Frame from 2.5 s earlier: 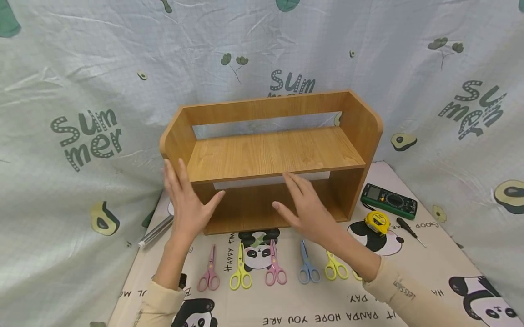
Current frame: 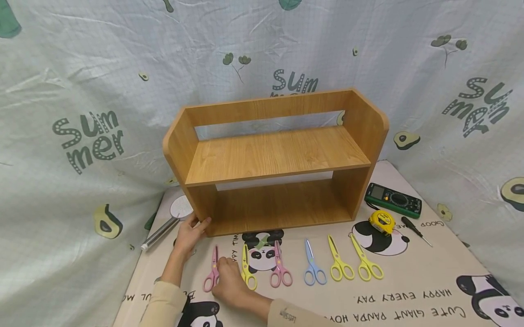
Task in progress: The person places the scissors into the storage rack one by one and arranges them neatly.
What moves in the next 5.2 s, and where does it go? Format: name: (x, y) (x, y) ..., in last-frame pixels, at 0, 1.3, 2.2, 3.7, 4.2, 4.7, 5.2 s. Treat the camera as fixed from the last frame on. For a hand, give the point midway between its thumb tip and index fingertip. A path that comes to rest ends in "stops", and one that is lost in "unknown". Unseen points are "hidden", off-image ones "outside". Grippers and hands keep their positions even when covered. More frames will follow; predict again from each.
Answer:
pink scissors: (214, 274) (214, 270) (219, 256) (203, 164) (200, 171) stops
right hand: (215, 280) (211, 276) (218, 263) (200, 170) (199, 174) stops

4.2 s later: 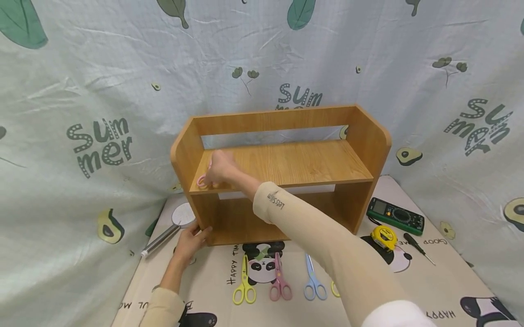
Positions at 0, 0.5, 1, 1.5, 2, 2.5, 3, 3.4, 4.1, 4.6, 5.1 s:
right hand: (204, 181) (206, 184) (207, 182) (208, 182) (207, 182) (203, 181) (220, 215) (235, 245) (244, 283) (244, 293) (246, 291)

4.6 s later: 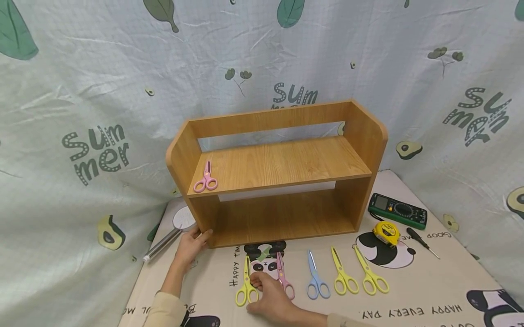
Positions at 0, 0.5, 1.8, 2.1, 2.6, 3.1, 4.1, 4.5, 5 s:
yellow scissors: (246, 286) (247, 286) (245, 285) (245, 285) (241, 277) (240, 263) (237, 205) (233, 184) (230, 173)
right hand: (245, 294) (247, 292) (246, 292) (245, 292) (242, 285) (240, 271) (236, 212) (231, 192) (228, 182)

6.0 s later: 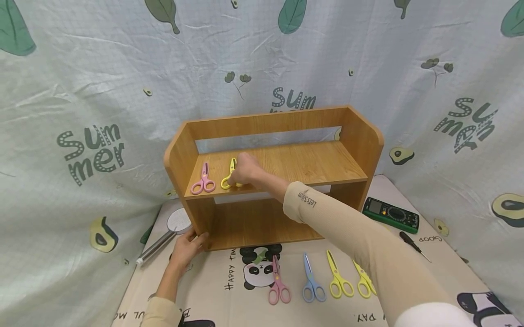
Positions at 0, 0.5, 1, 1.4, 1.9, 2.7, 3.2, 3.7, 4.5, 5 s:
right hand: (230, 182) (233, 181) (233, 182) (230, 184) (233, 182) (248, 219) (265, 252) (276, 280) (276, 289) (278, 291)

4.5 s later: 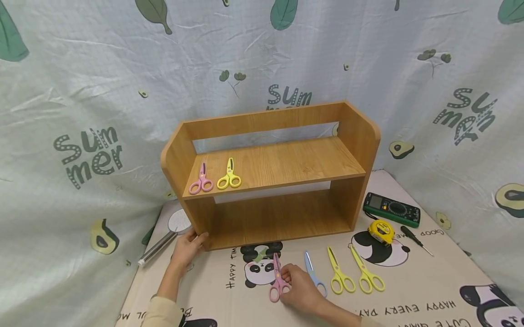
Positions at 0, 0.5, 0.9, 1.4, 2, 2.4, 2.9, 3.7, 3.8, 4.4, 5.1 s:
pink scissors: (279, 282) (278, 282) (278, 282) (277, 282) (274, 265) (272, 249) (269, 208) (256, 169) stops
right hand: (277, 287) (279, 289) (279, 288) (276, 288) (272, 275) (271, 256) (270, 213) (253, 174) (252, 176) (249, 179) (249, 179)

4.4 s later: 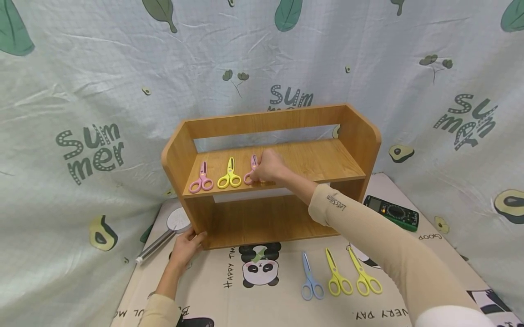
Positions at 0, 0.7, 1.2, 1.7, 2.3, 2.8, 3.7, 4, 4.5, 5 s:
right hand: (250, 179) (250, 179) (250, 180) (253, 171) (286, 210) (304, 254) (309, 284) stops

